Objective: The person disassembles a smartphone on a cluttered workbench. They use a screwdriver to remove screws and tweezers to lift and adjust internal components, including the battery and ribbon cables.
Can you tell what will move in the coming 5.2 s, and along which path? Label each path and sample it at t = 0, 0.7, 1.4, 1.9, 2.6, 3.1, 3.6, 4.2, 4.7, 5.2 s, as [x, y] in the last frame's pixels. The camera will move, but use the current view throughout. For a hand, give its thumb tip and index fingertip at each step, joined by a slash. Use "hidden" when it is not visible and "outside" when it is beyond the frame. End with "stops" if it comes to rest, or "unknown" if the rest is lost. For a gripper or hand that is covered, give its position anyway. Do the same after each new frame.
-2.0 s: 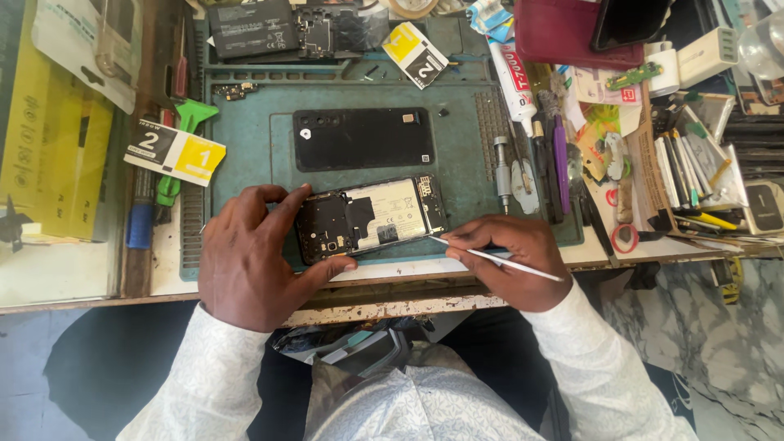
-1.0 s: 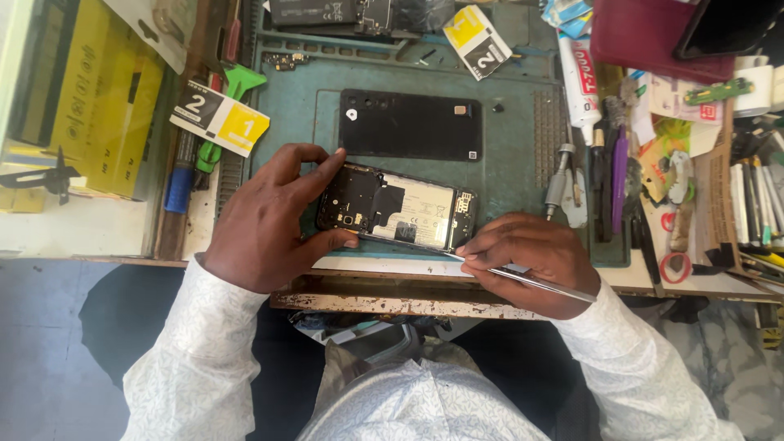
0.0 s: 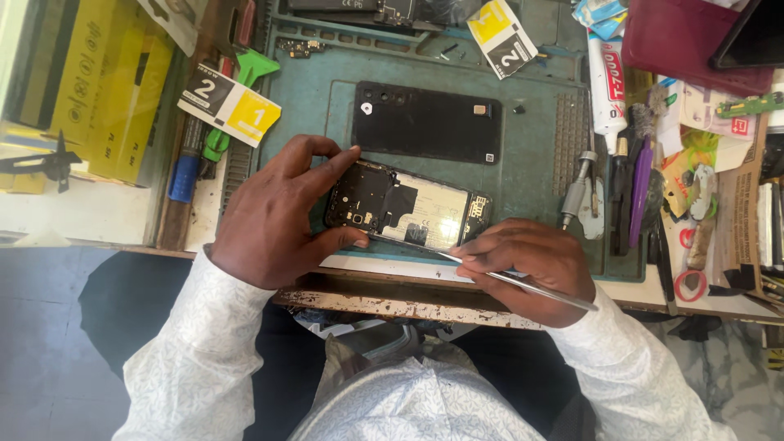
long metal tweezers: [518, 282] [530, 283] [528, 284] [524, 284] [514, 280] [506, 281] [511, 279] [486, 293] [516, 284] [448, 379]
left hand: [364, 245]/[353, 146] [361, 243]/[352, 146] [363, 244]/[351, 147] [360, 244]/[351, 147] [361, 244]/[348, 147] [363, 246]/[344, 147] [362, 246]/[346, 146] [362, 246]/[346, 147] [354, 241]/[345, 152] [361, 371]/[351, 364]
right hand: [466, 275]/[479, 272] [474, 272]/[500, 276] [470, 274]/[495, 274] [467, 272]/[494, 275] [458, 272]/[475, 267] [453, 272]/[465, 267] [455, 272]/[468, 265] [449, 273]/[461, 272] [463, 270]/[478, 258] [402, 389]/[399, 373]

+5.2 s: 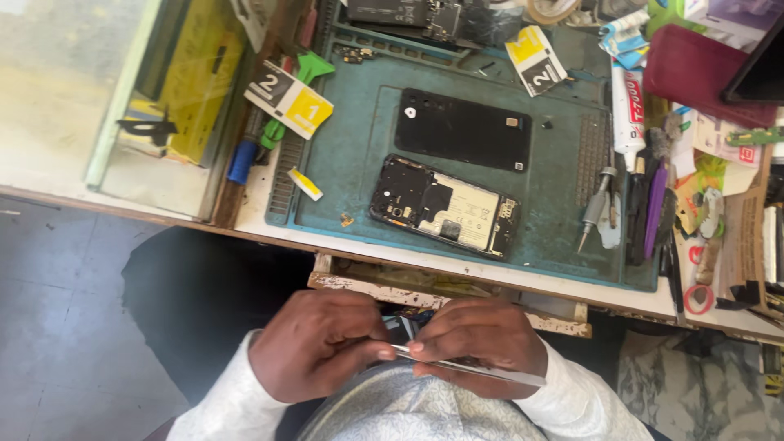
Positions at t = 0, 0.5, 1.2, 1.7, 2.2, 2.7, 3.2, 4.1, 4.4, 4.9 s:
opened smartphone with exposed battery: [443, 208] [443, 208] [432, 196] [436, 194] [440, 203] [441, 213] [496, 225] [518, 217] stops
long metal tweezers: [468, 366] [493, 253] [477, 248] [440, 245] [404, 266] [425, 284] [511, 302] [495, 340] [524, 325] [518, 307]
left hand: [387, 352]/[376, 345] [353, 223]/[337, 203] [355, 226]/[355, 206] [356, 226]/[356, 209] [356, 227]/[356, 208] [361, 238]/[379, 150] [428, 255]/[431, 181] [437, 294]/[428, 286] [385, 239]/[355, 247] [431, 252]/[428, 188]
right hand: [423, 373]/[423, 356] [455, 253]/[458, 235] [435, 249]/[440, 241] [401, 241]/[410, 232] [376, 237]/[388, 233] [392, 257]/[404, 254] [475, 273]/[489, 269] [448, 317]/[467, 305] [479, 306]/[503, 291] [479, 283]/[495, 275]

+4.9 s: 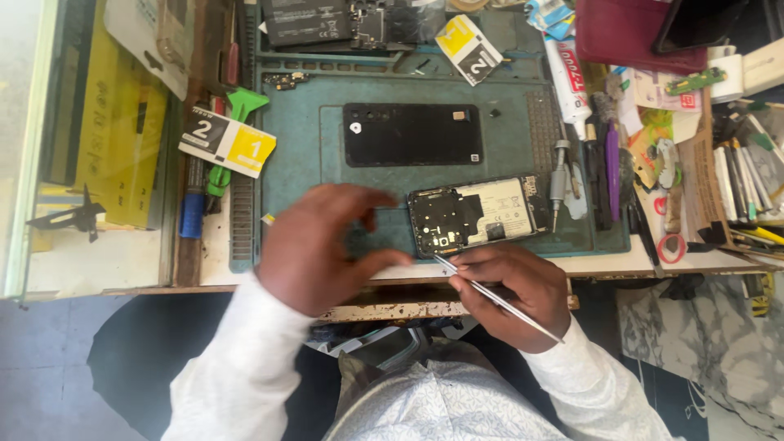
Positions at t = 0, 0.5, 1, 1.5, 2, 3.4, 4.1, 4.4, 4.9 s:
long metal tweezers: [499, 300] [497, 296] [477, 301] [493, 297] [483, 300] [466, 311] [485, 283] [499, 275] [505, 269]
left hand: [402, 268]/[385, 204] [415, 276]/[400, 190] [413, 272]/[400, 187] [415, 272]/[402, 189] [415, 272]/[402, 186] [416, 272]/[402, 191] [415, 274]/[409, 202] [412, 255]/[411, 246] [418, 245]/[413, 239]
right hand: [456, 284]/[470, 274] [453, 280]/[467, 278] [437, 281]/[453, 280] [451, 280]/[467, 276] [441, 284]/[459, 282] [429, 282]/[440, 283] [440, 270]/[456, 267] [456, 264]/[467, 258] [463, 253]/[473, 239]

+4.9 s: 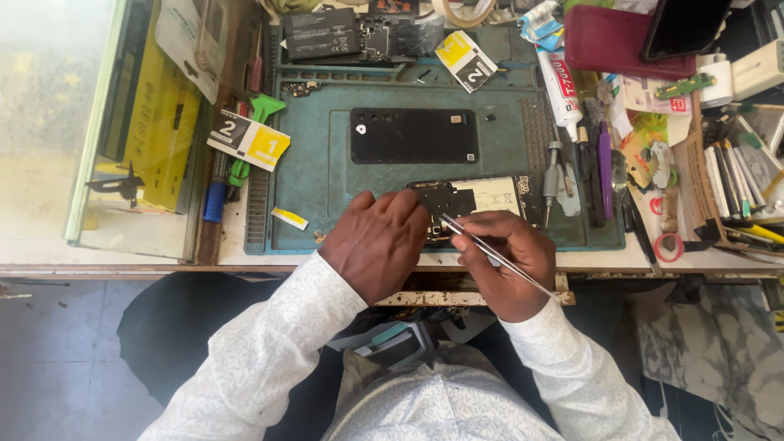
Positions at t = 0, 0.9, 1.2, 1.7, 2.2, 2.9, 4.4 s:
long metal tweezers: [497, 257] [501, 266] [498, 265] [487, 270] [459, 287] [445, 285] [517, 266]
left hand: [417, 235]/[412, 230] [258, 147]/[245, 170] [302, 280]/[308, 273] [376, 365]/[366, 357] [409, 260]/[406, 176] [405, 271]/[408, 178] [426, 254]/[397, 192]
right hand: [458, 243]/[468, 229] [463, 244]/[466, 224] [461, 247]/[462, 228] [446, 257]/[450, 240] [428, 260]/[436, 254] [417, 248]/[429, 254] [475, 244]/[485, 231]

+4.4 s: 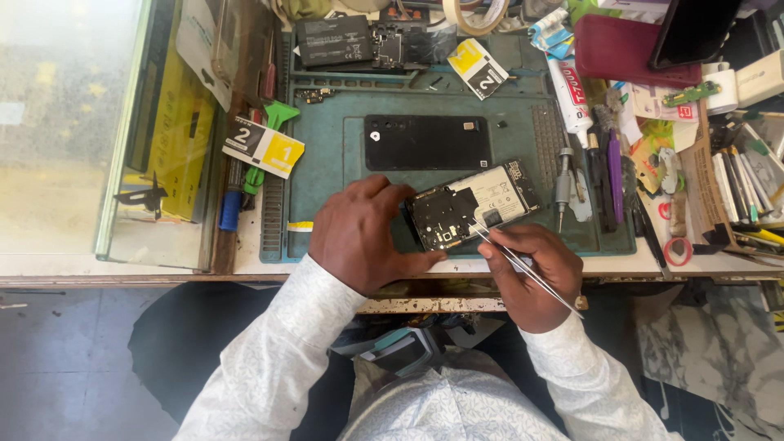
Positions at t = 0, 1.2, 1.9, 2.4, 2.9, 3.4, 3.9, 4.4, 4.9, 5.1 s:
long metal tweezers: [528, 271] [506, 289] [488, 306] [507, 291] [487, 286] [483, 281] [484, 267] [488, 270] [482, 270] [479, 272]
left hand: [438, 260]/[408, 200] [455, 263]/[421, 198] [452, 267]/[419, 202] [452, 266]/[422, 203] [445, 266]/[420, 202] [439, 270]/[418, 205] stops
right hand: [485, 250]/[495, 236] [468, 276]/[473, 264] [459, 281]/[461, 274] [464, 277]/[470, 266] [450, 261]/[457, 254] [445, 258]/[451, 249] [446, 251]/[449, 240] [445, 252]/[456, 247] [439, 248]/[447, 243] [438, 246]/[445, 242]

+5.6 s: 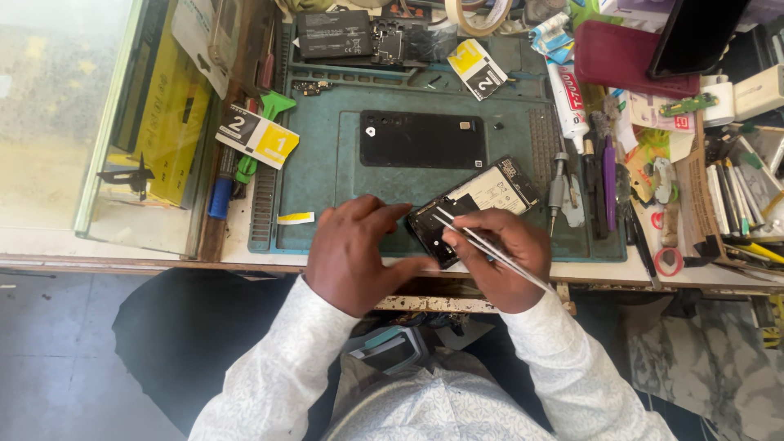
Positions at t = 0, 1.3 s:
long metal tweezers: [494, 251] [468, 257]
right hand: [449, 240]/[459, 222] [441, 243]/[444, 235]

